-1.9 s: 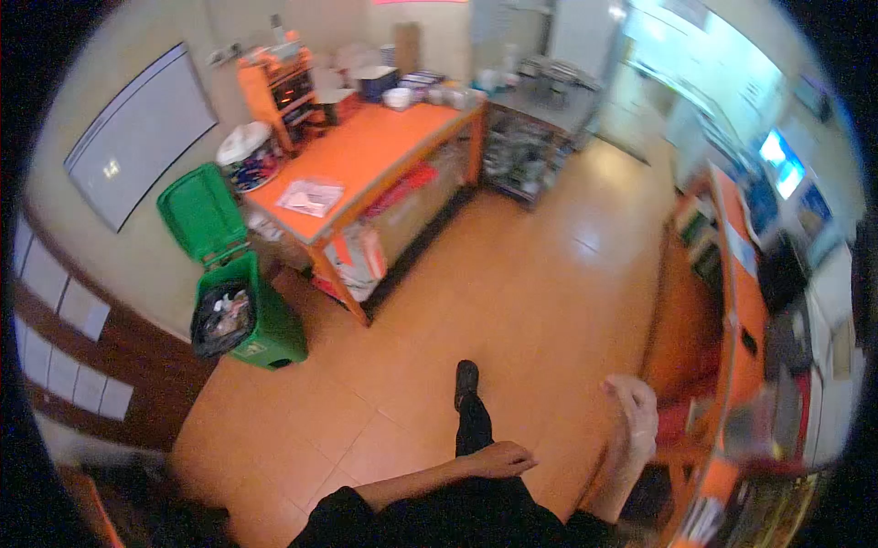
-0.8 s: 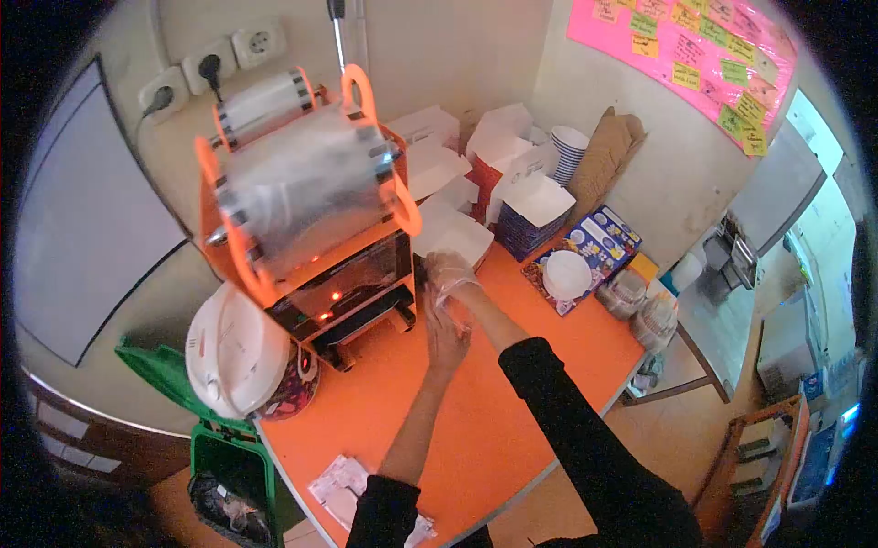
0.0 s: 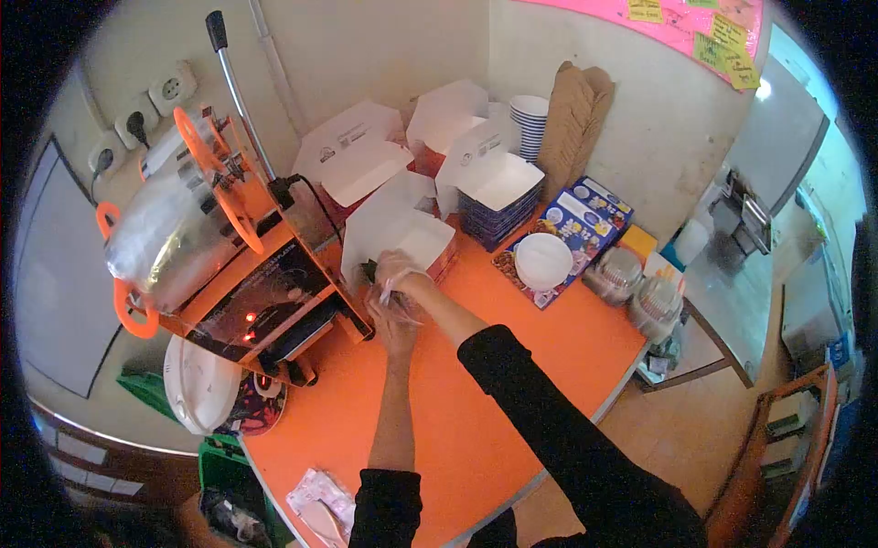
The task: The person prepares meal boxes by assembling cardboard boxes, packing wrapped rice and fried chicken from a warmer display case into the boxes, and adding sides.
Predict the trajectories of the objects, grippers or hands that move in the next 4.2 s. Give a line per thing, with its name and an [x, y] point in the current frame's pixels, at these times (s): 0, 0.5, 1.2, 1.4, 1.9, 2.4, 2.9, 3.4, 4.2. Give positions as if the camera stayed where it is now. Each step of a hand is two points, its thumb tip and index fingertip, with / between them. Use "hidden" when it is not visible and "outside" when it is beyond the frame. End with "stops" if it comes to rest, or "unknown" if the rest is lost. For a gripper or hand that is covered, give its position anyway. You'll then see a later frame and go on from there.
red cardboard meal box with white inside: [402, 236] [467, 279] [758, 308] [771, 384] [768, 466] outside hidden hidden hidden
short stack of red meal boxes: [412, 253] [449, 302] [459, 294] [459, 294] [459, 294] [459, 294] hidden hidden hidden
small white and orange carton: hidden [663, 274] [663, 274] [663, 274] [663, 272] [723, 228] [777, 494] hidden hidden
left hand: [414, 303]/[385, 288] [472, 367]/[430, 349] [633, 308]/[624, 292] [692, 301]/[696, 277] [660, 278]/[656, 263] [711, 253]/[718, 223] [778, 486]/[774, 479] unknown
right hand: [376, 280]/[381, 278] [459, 343]/[450, 340] [752, 339]/[753, 333] [770, 383]/[769, 383] [780, 457]/[778, 457] outside/[762, 545] unknown

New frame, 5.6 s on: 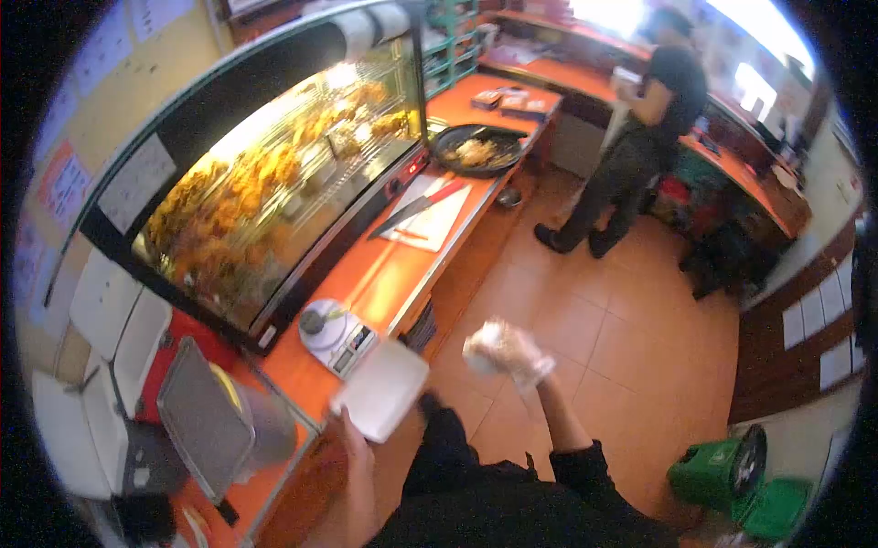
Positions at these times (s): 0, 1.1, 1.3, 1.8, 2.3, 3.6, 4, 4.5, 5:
red cardboard meal box with white inside: [381, 390] [380, 242] [400, 231] [414, 238] [387, 261] [421, 208] [437, 185] [446, 167] [439, 160]
paper-wrapped rice ball: [487, 345] [409, 226] [409, 226] [409, 226] [409, 226] [434, 193] [450, 174] [457, 154] [458, 156]
smashed fried chicken piece: [475, 151] [475, 151] [475, 151] [475, 151] [475, 151] [471, 146] [467, 171] [471, 150] [446, 163]
left hand: [344, 409]/[338, 402] [384, 275]/[387, 272] [400, 267]/[405, 259] [409, 285]/[399, 298] [398, 297]/[384, 300] [394, 223]/[397, 228] [418, 203]/[417, 210] [436, 175]/[428, 190] [455, 168]/[425, 182]
right hand: [472, 343]/[476, 340] [424, 257]/[417, 248] [443, 248]/[435, 242] [460, 231]/[444, 227] [431, 220]/[427, 219] [464, 145]/[460, 134] [469, 163]/[461, 150] [470, 122]/[466, 129] [453, 142]/[448, 141]

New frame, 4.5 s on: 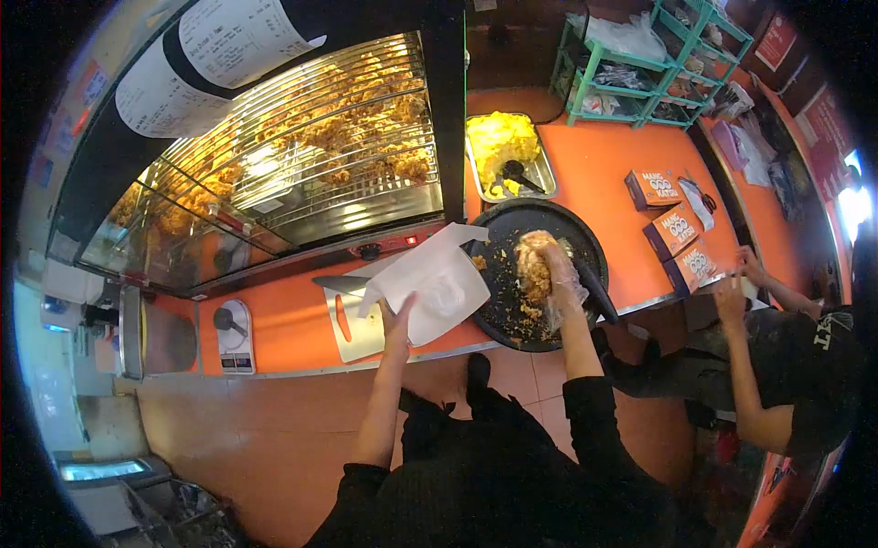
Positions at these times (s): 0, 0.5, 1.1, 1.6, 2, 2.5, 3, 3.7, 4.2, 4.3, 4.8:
red cardboard meal box with white inside: [432, 288] [430, 271] [435, 283] [432, 284] [436, 281] [447, 279] [453, 280] [581, 276] [657, 148] [639, 131] [588, 145]
paper-wrapped rice ball: [443, 296] [443, 298] [444, 301] [438, 299] [442, 295] [445, 295] [449, 295] [570, 288] [643, 162] [628, 144] [585, 160]
smashed fried chicken piece: [534, 263] [466, 266] [464, 278] [464, 277] [467, 275] [465, 269] [471, 275] [606, 284] [672, 163] [653, 143] [603, 148]
paper order receipt: [162, 99] [162, 99] [162, 99] [162, 99] [162, 99] [162, 99] [162, 99] [127, 151] [592, 191] [587, 193] [596, 200]
left hand: [402, 292]/[394, 291] [442, 298]/[398, 279] [432, 302]/[390, 284] [430, 300]/[394, 282] [431, 298]/[390, 285] [444, 297]/[391, 284] [448, 294]/[401, 271] [160, 169]/[143, 176] [595, 192]/[590, 175] [591, 199]/[587, 182] [596, 200]/[589, 173]
right hand: [539, 247]/[533, 243] [457, 273]/[458, 261] [498, 255]/[522, 233] [504, 274]/[495, 263] [511, 338]/[513, 330] [476, 253]/[479, 257] [478, 249]/[481, 255] [634, 261]/[611, 260] [679, 165]/[674, 161] [659, 145]/[656, 140] [607, 142]/[605, 147]

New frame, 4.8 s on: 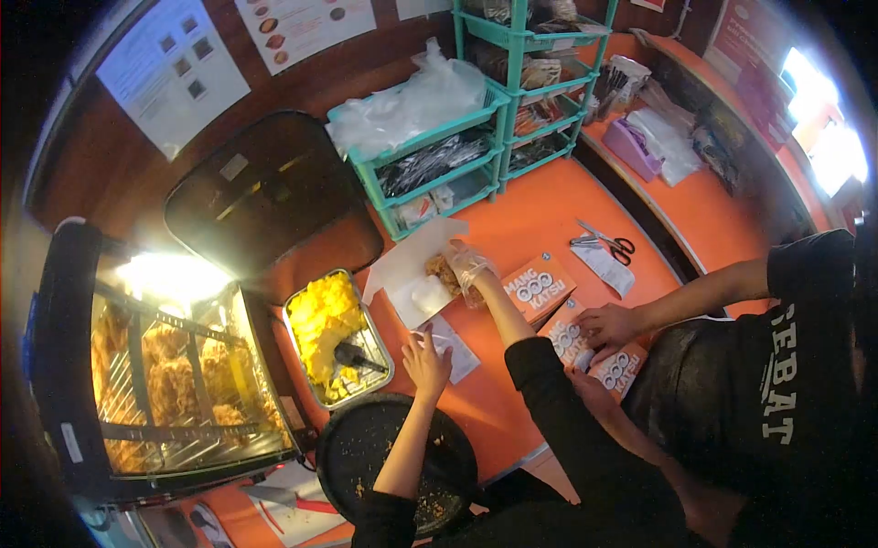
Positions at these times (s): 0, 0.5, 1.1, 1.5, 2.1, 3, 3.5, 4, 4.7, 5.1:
orange sauce sachet: hidden hidden [565, 97] [420, 259] [414, 281] stops
left hand: [449, 352]/[428, 324] [470, 383]/[431, 334] [469, 383]/[433, 335] [471, 383]/[435, 332] [471, 381]/[435, 335] [412, 280]/[412, 273] [423, 278]/[423, 261] [411, 277]/[411, 266] [422, 292]/[412, 266] [356, 362]/[353, 351]
right hand: [454, 249]/[458, 250] [562, 74]/[572, 78] [553, 107]/[556, 97] [437, 243]/[437, 245] [523, 160]/[531, 160] [427, 280]/[425, 273] [551, 86]/[552, 74] [553, 117]/[545, 102] [430, 276]/[423, 270] [381, 337]/[370, 328]

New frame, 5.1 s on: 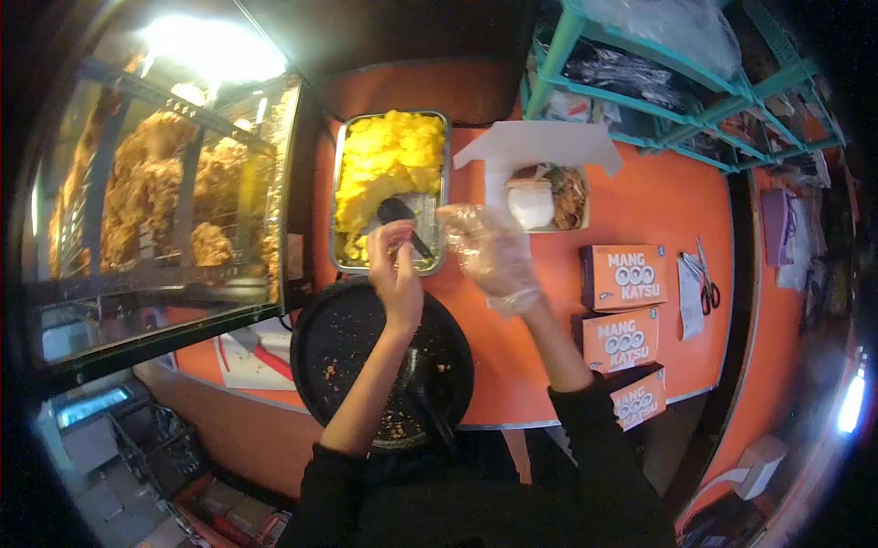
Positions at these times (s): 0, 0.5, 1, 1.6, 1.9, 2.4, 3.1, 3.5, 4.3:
black serving spoon: [401, 222] [387, 189] [388, 199] [397, 213] [512, 180] [475, 171] [396, 220] stops
scoop of scrambled egg: hidden hidden hidden [382, 209] [496, 184] [497, 191] [497, 201] stops
left hand: [409, 244]/[413, 229] [331, 349]/[332, 343] [340, 361]/[343, 353] [352, 344]/[358, 337] [380, 332]/[387, 324] [386, 336]/[393, 328] [463, 261]/[463, 242] [479, 222]/[478, 202] [378, 453]/[378, 452]
right hand: [460, 234]/[452, 214] [387, 215]/[383, 176] [392, 222]/[381, 189] [380, 219]/[392, 213] [496, 203]/[505, 182] [470, 210]/[475, 182] [552, 202]/[570, 173] [550, 202]/[564, 187] [307, 384]/[328, 342]

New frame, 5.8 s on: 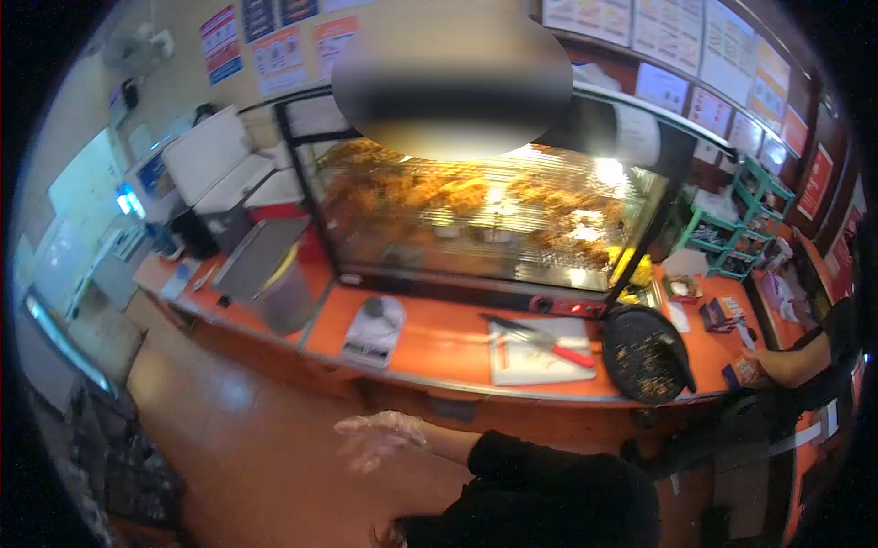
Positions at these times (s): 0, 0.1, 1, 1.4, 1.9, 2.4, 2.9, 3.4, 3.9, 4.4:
left hand: [387, 492]/[398, 493] [352, 512]/[364, 510] outside unknown
right hand: [369, 460]/[343, 444] [343, 468]/[327, 454] [155, 535]/[155, 535] unknown

